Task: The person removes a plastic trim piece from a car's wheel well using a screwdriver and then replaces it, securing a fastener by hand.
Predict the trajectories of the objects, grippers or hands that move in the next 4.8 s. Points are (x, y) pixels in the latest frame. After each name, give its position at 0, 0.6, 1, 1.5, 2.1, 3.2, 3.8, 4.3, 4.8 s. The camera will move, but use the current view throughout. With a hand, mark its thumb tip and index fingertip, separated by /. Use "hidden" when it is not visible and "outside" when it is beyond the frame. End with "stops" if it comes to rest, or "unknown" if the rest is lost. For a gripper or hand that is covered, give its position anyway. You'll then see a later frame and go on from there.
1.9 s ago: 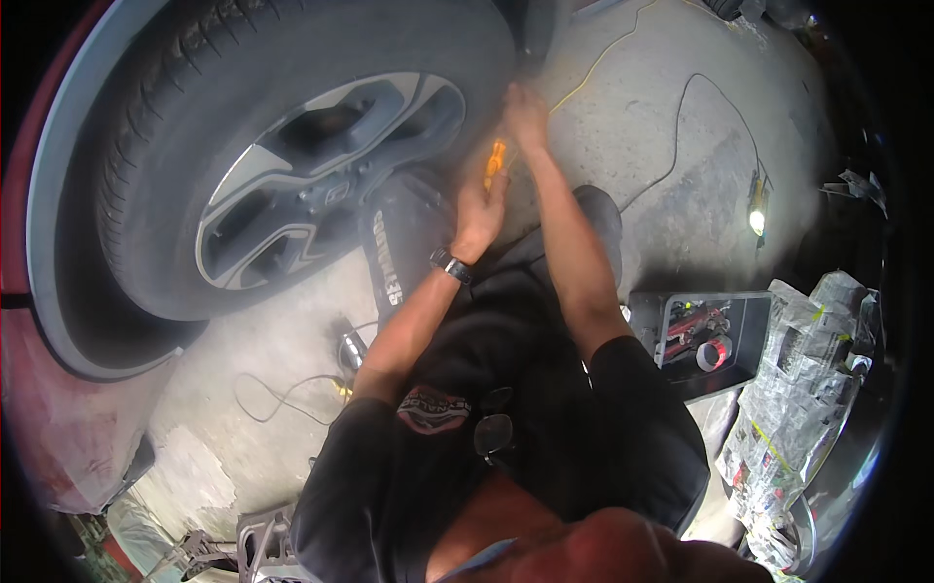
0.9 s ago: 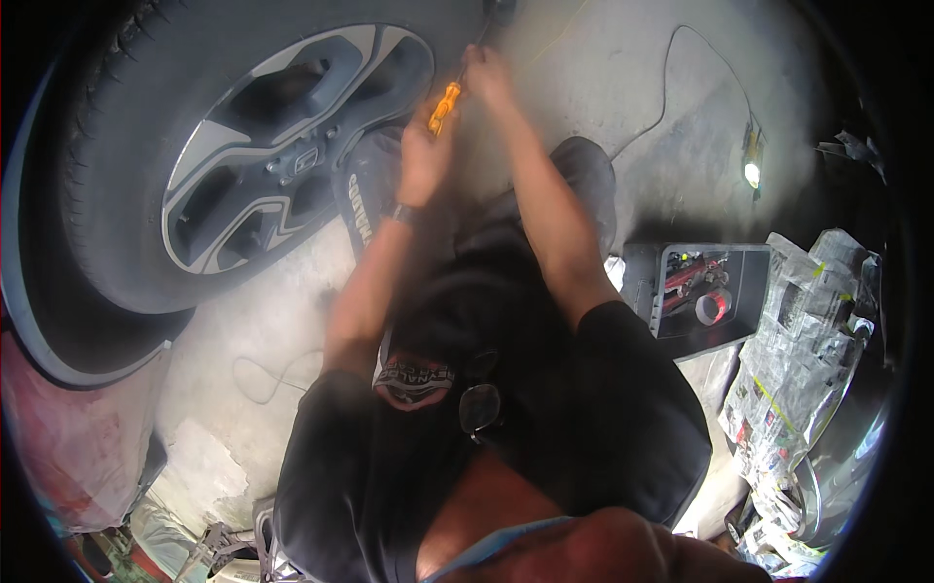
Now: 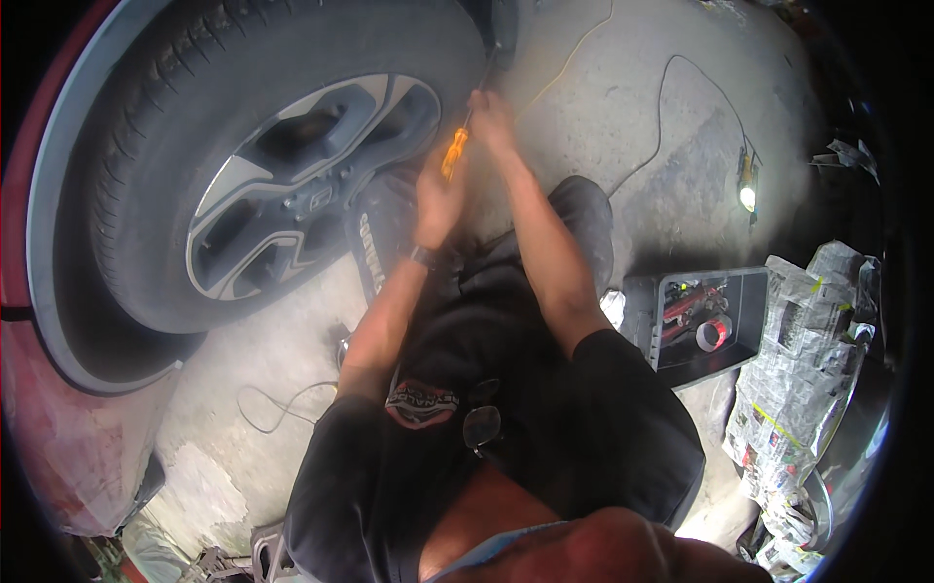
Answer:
long screwdriver with yellow-orange handle: (461, 136) (457, 136) (448, 135) (446, 135) (445, 146) (438, 147) (457, 142) (440, 152) (440, 150)
left hand: (462, 159)/(451, 145) (459, 163)/(447, 140) (451, 158)/(443, 136) (443, 158)/(438, 134) (452, 167)/(440, 147) (439, 160)/(431, 150) (436, 155)/(448, 172) (449, 172)/(433, 165) (442, 155)/(432, 158)
right hand: (475, 91)/(476, 103) (475, 92)/(470, 104) (466, 98)/(459, 115) (463, 110)/(449, 126) (471, 102)/(455, 125) (472, 99)/(451, 122) (471, 122)/(459, 132) (442, 136)/(437, 150) (445, 132)/(443, 148)

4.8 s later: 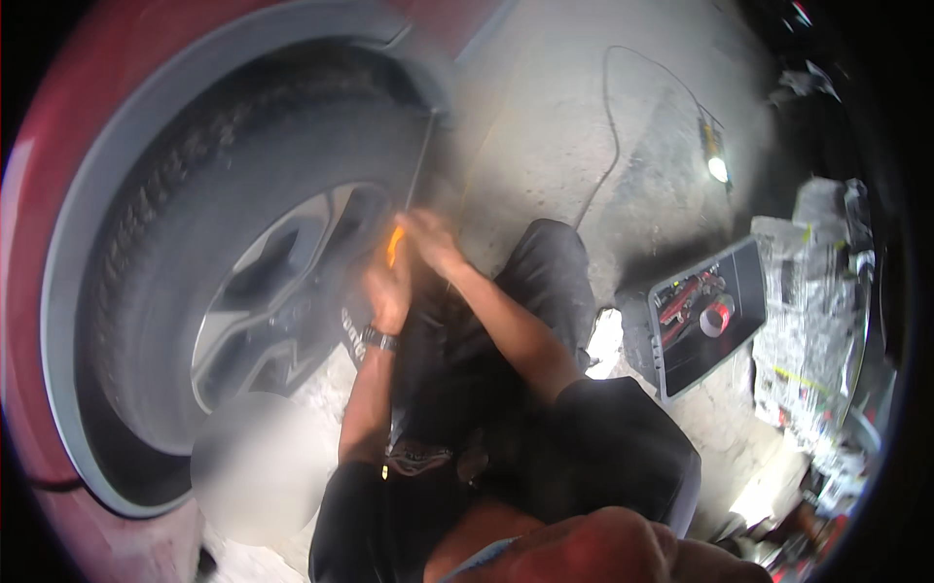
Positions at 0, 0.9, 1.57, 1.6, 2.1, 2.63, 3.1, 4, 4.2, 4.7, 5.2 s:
long screwdriver with yellow-orange handle: (398, 232) (418, 241) (418, 237) (418, 237) (415, 237) (409, 221) stops
left hand: (401, 239)/(393, 241) (415, 249)/(433, 251) (417, 246)/(432, 257) (418, 246)/(433, 257) (416, 247)/(429, 254) (414, 244)/(401, 230) (396, 239)/(418, 246) (404, 237)/(409, 249) (399, 238)/(415, 243) (403, 239)/(418, 243) (402, 238)/(401, 244)
right hand: (399, 213)/(402, 227) (411, 216)/(420, 229) (410, 212)/(419, 225) (410, 211)/(420, 225) (410, 212)/(416, 224) (409, 221)/(406, 216) (448, 149)/(468, 134) (458, 124)/(462, 108) stops

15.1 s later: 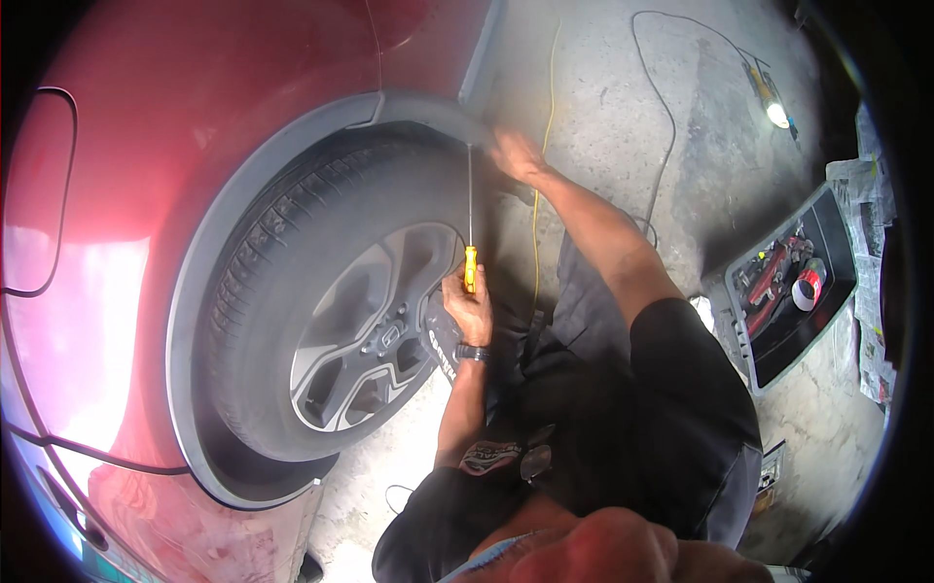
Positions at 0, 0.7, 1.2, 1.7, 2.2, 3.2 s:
left hand: (475, 268)/(469, 266) (476, 269)/(468, 272) (475, 272)/(475, 270) (461, 263)/(477, 267) (452, 265)/(471, 268) (474, 281)/(484, 283)

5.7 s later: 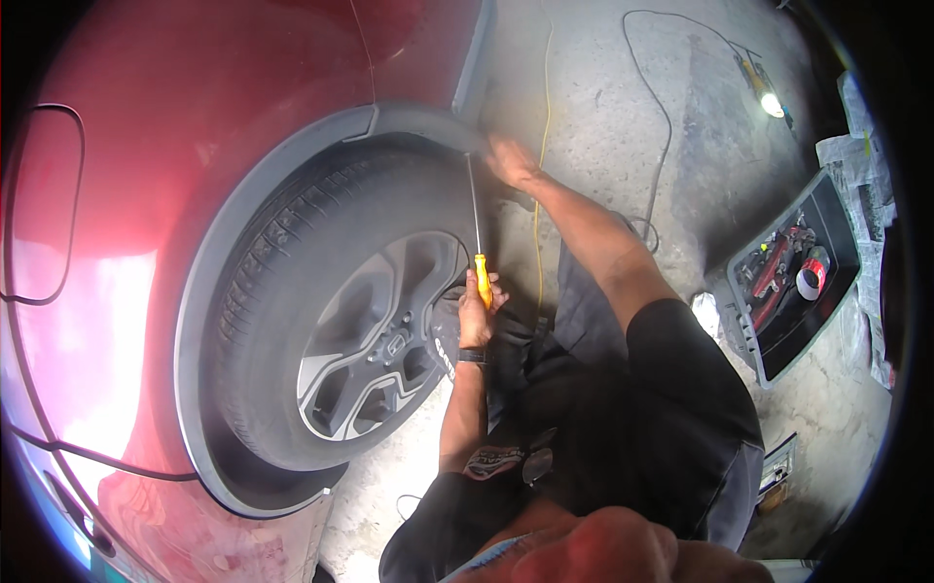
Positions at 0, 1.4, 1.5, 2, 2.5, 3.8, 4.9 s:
right hand: (488, 158)/(493, 142) (482, 161)/(490, 144) (482, 160)/(494, 150) (461, 156)/(452, 162) (458, 158)/(453, 160) (465, 154)/(459, 157) (456, 158)/(453, 159)

